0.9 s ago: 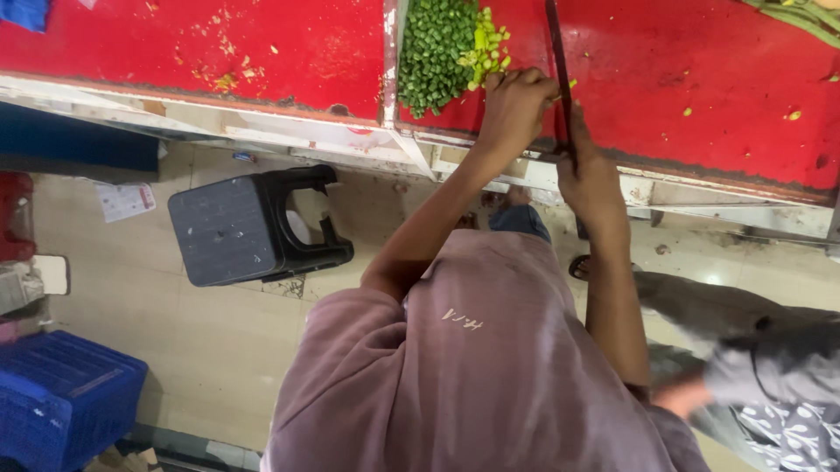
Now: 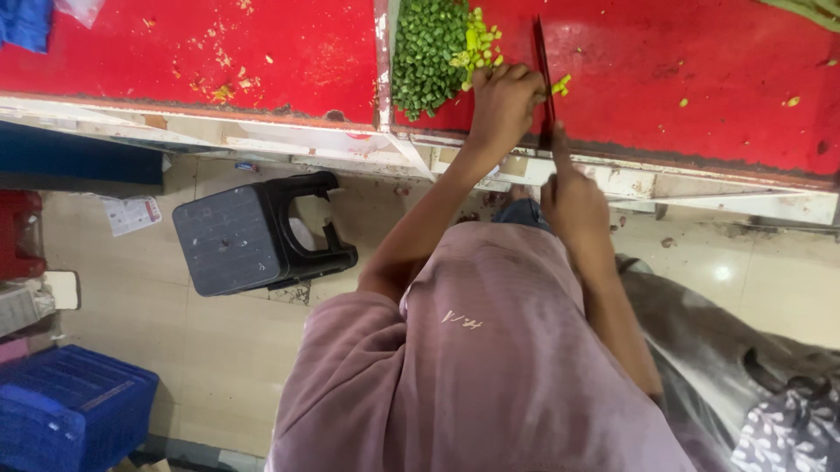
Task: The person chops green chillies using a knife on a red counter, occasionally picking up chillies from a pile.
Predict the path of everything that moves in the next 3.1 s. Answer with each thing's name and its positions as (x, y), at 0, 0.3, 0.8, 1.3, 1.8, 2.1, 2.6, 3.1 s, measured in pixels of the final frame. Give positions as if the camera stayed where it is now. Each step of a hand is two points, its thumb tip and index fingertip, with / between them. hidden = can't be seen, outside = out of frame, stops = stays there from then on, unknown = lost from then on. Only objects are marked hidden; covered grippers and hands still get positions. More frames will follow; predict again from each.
long dark kitchen knife: (547, 94) (550, 84) (547, 104) (543, 102) (541, 94) (543, 85) (541, 115) (600, 77)
small bunch of light green chillies: (542, 93) (548, 94) (537, 95) (534, 92) (533, 86) (535, 87) (535, 91) (569, 89)
left hand: (536, 96)/(541, 97) (534, 100)/(544, 101) (530, 93)/(535, 93) (528, 93)/(529, 91) (532, 89)/(530, 88) (532, 88)/(534, 86) (532, 92)/(530, 87) (568, 124)/(565, 106)
right hand: (552, 186)/(565, 126) (555, 167)/(568, 101) (548, 195)/(562, 135) (540, 192)/(554, 132) (540, 181)/(553, 123) (545, 172)/(560, 114) (541, 209)/(555, 150) (593, 169)/(613, 109)

